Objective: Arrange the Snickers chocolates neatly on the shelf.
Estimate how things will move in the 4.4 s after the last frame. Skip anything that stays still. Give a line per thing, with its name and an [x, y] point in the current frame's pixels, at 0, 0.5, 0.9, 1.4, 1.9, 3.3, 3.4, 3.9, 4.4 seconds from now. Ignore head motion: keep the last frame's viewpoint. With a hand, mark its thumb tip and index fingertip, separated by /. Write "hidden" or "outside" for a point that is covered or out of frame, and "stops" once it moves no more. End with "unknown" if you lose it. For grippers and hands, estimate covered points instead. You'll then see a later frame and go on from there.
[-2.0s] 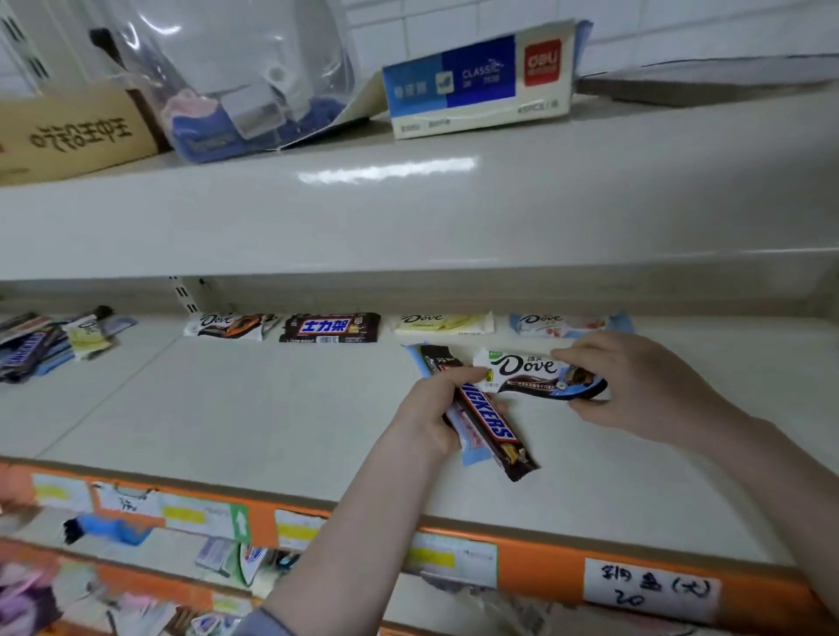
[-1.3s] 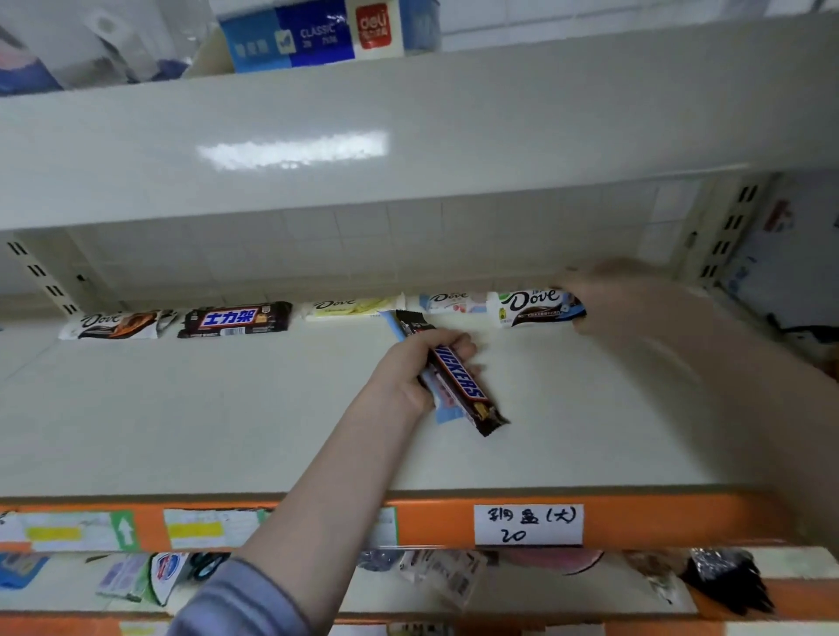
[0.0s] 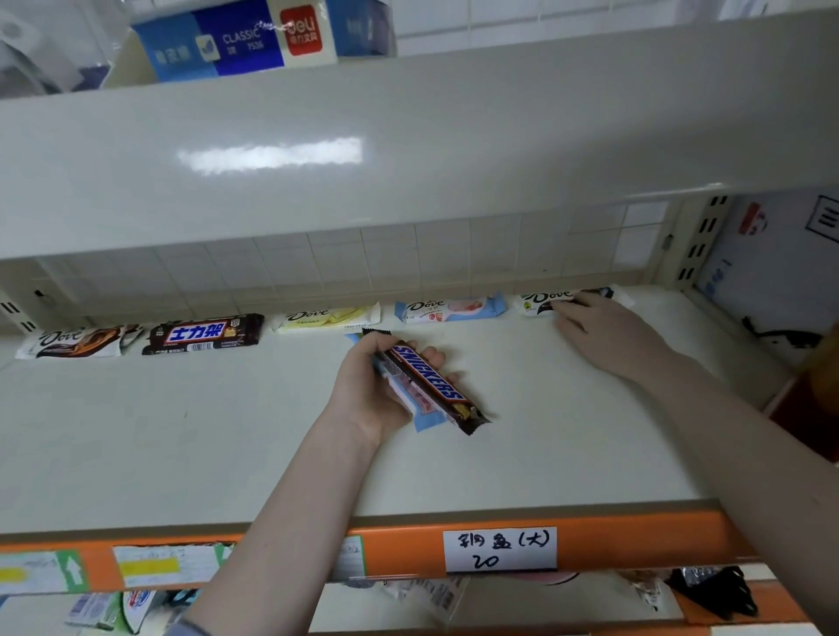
white and blue Dove bar: [564, 300] [584, 300] stops
brown Snickers bar: [427, 380] [441, 359] [406, 352] [325, 372] [139, 389] [189, 344] [185, 346] [192, 343] [192, 343]
light blue strawberry Dove bar: [406, 392] [399, 372] [372, 374] [253, 408] [59, 421] [82, 383] [78, 384] [113, 401] [328, 412]
left hand: [409, 342]/[417, 348] [414, 324]/[427, 326] [383, 327]/[394, 333] [289, 357]/[294, 364] [107, 384]/[119, 383] [99, 353]/[111, 350] [96, 351]/[105, 348] [124, 344]/[158, 378] [355, 392]/[363, 398]
right hand: [562, 314]/[554, 300] [502, 333]/[494, 322] [411, 387]/[409, 355] [368, 366]/[346, 362] [176, 398]/[160, 367] [236, 350]/[224, 327] [232, 349]/[223, 325] [239, 356]/[245, 341] [386, 339]/[371, 343]

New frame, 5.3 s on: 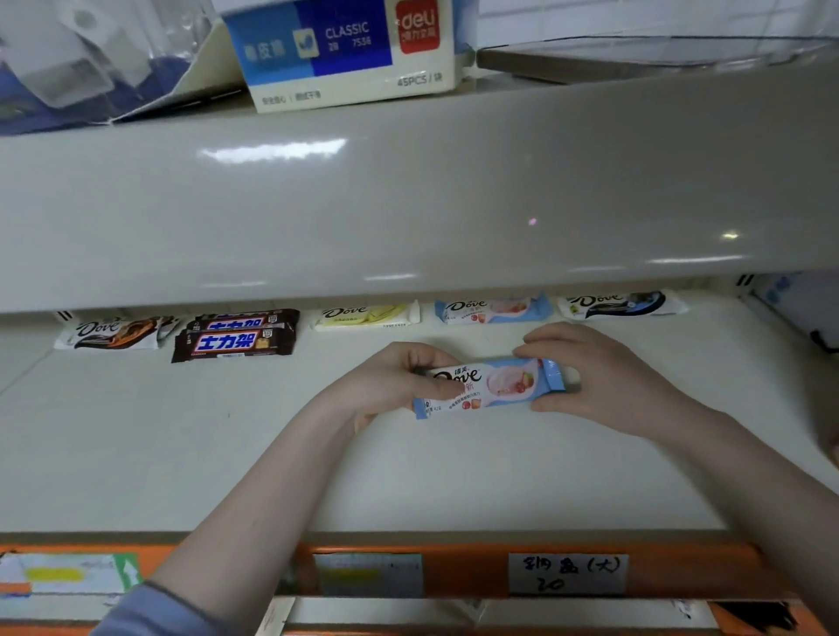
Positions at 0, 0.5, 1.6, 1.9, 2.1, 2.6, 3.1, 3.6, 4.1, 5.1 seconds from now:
light blue strawberry Dove bar: [490, 384] [508, 338] [503, 319] stops
left hand: [459, 390]/[471, 380] [468, 358]/[473, 320] [455, 330]/[450, 313] [429, 360]/[413, 344] [388, 400]/[376, 379] outside/[1, 449] outside outside outside outside
right hand: [530, 403]/[513, 353] [550, 349]/[538, 314] [541, 324]/[537, 321] [525, 361]/[528, 344] [485, 399]/[487, 381] [134, 484]/[168, 449] outside outside outside outside

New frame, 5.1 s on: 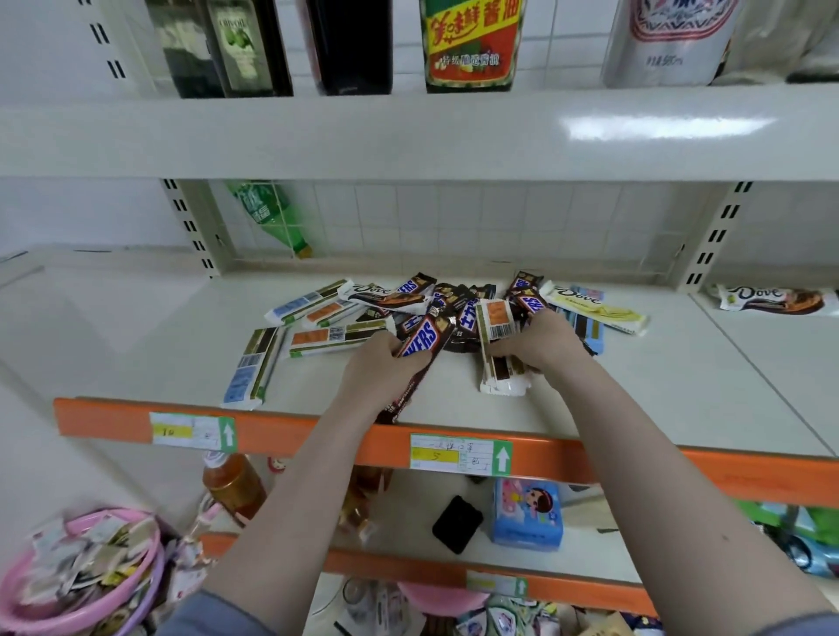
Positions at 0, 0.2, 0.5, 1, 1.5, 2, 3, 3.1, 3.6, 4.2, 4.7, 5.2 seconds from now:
brown Snickers bar: [417, 351] [415, 354] [398, 348] [464, 386] [834, 420] outside outside outside outside [772, 349] [743, 335] [742, 338]
white and brown Dove bar: [498, 338] [504, 344] [505, 356] [562, 342] outside outside outside outside outside [746, 315] [723, 308] [720, 308]
white and blue Dove bar: [505, 372] [510, 377] [509, 386] [529, 366] outside outside outside outside outside [767, 335] [742, 326] [740, 327]
left hand: [430, 349]/[411, 354] [429, 346]/[419, 347] [421, 342]/[413, 334] [483, 347]/[491, 358] outside outside outside outside outside [801, 310]/[777, 310] [771, 304]/[750, 299] [766, 303]/[746, 299]
right hand: [486, 349]/[513, 346] [491, 361]/[502, 346] [489, 375]/[499, 361] [561, 363]/[553, 353] outside outside outside outside outside outside [831, 319]/[807, 294] [828, 316]/[802, 290]

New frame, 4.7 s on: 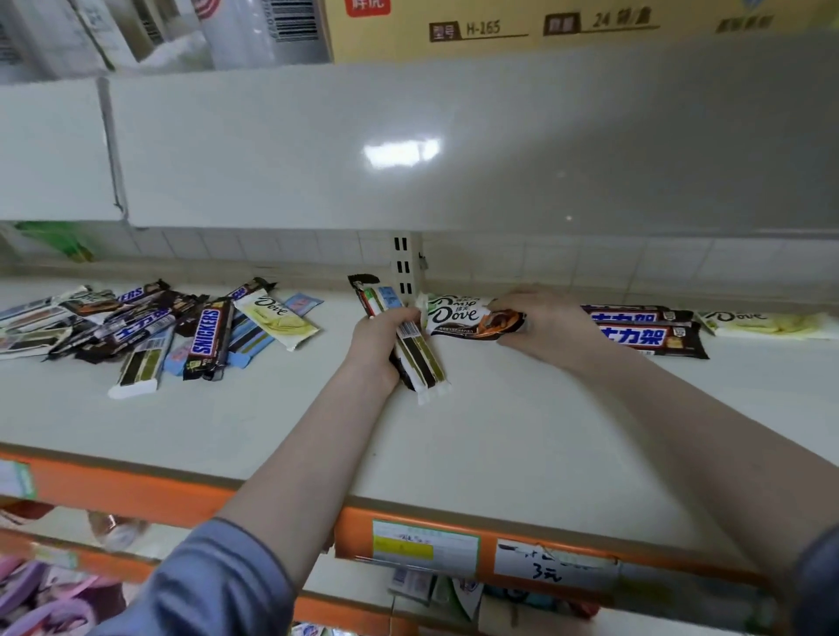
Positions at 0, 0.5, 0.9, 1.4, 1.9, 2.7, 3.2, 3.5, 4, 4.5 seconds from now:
brown Snickers bar: [393, 351] [392, 355] [390, 354] [543, 385] [785, 430] outside outside outside outside outside
white and brown Dove bar: [472, 319] [470, 318] [470, 319] [445, 320] stops
white and blue Dove bar: [408, 341] [402, 341] [402, 344] [568, 357] outside outside outside outside outside outside
left hand: [424, 319]/[418, 313] [418, 318]/[413, 313] [402, 301]/[407, 314] [518, 293]/[552, 317] [834, 377]/[822, 374] outside outside outside outside outside
right hand: [504, 335]/[492, 307] [500, 331]/[486, 303] [506, 319]/[498, 296] [631, 384]/[605, 367] outside outside outside outside outside outside

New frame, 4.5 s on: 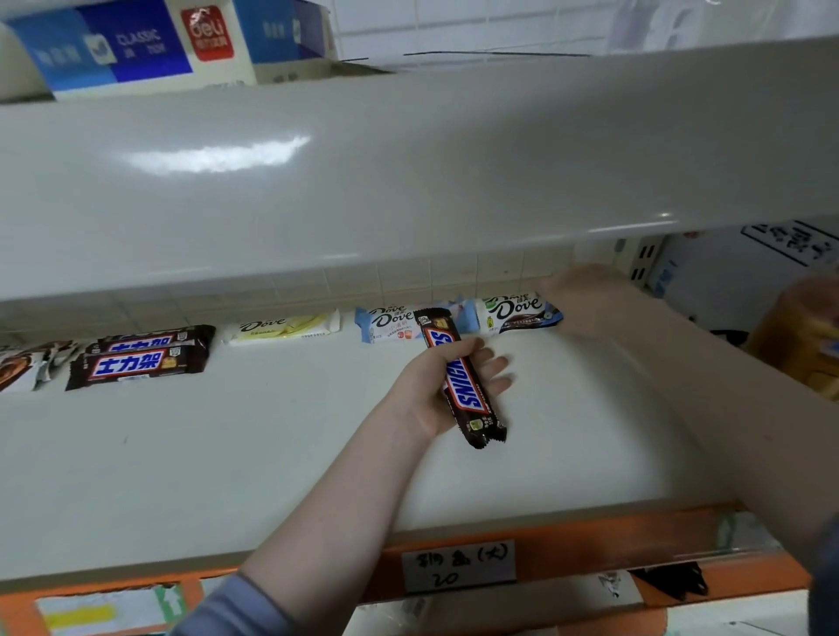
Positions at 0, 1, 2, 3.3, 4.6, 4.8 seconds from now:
brown Snickers bar: [460, 378] [461, 380] [453, 379] [129, 425] [139, 436] [154, 413]
white and blue Dove bar: [519, 313] [516, 313] [513, 312] [359, 339] stops
left hand: [486, 350]/[493, 349] [482, 346]/[497, 349] [449, 313]/[477, 337] outside outside [24, 426]/[2, 413]
right hand: [559, 311]/[550, 299] [552, 322]/[547, 313] [545, 308]/[542, 297] [48, 466]/[19, 447] [60, 429]/[64, 407] [105, 425]/[97, 404]

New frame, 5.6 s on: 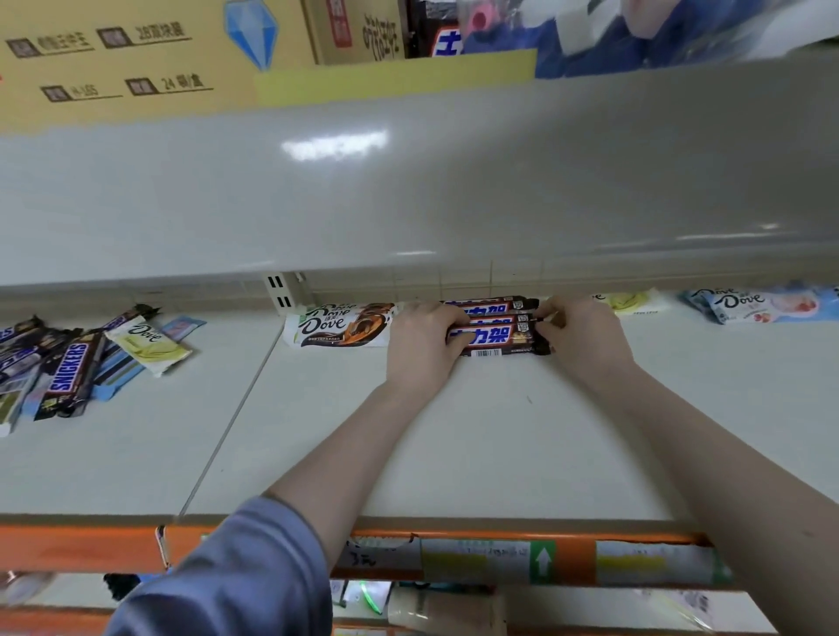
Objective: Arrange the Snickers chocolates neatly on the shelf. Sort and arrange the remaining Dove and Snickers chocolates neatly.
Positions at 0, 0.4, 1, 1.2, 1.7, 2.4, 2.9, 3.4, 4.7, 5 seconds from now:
brown Snickers bar: [490, 338] [483, 338] [450, 346] stops
brown Snickers bar: [71, 372] [71, 372] [71, 372] [71, 372] [71, 372] [39, 381] [28, 388] outside [31, 444] [313, 426]
pale yellow Dove bar: [148, 345] [148, 345] [148, 345] [148, 345] [127, 350] [159, 344] [160, 345] [155, 351] [196, 425] [460, 413]
white striped-back Dove bar: [10, 400] [10, 400] [10, 400] [10, 400] hidden hidden [30, 429] outside outside [273, 391]
left hand: [468, 329]/[464, 320] [442, 347]/[433, 323] [107, 486]/[88, 444] outside [33, 394]/outside [59, 402]/[6, 395] [54, 391]/[31, 392] outside [92, 420]/[74, 405] [369, 413]/[350, 389]
right hand: [542, 320]/[535, 313] [523, 344]/[524, 332] [211, 465]/[241, 426] [79, 480]/[121, 438] [109, 379]/[139, 359] [136, 361]/[143, 343] [126, 369]/[147, 336] [126, 377]/[139, 335] [176, 424]/[146, 414] [483, 420]/[474, 398]

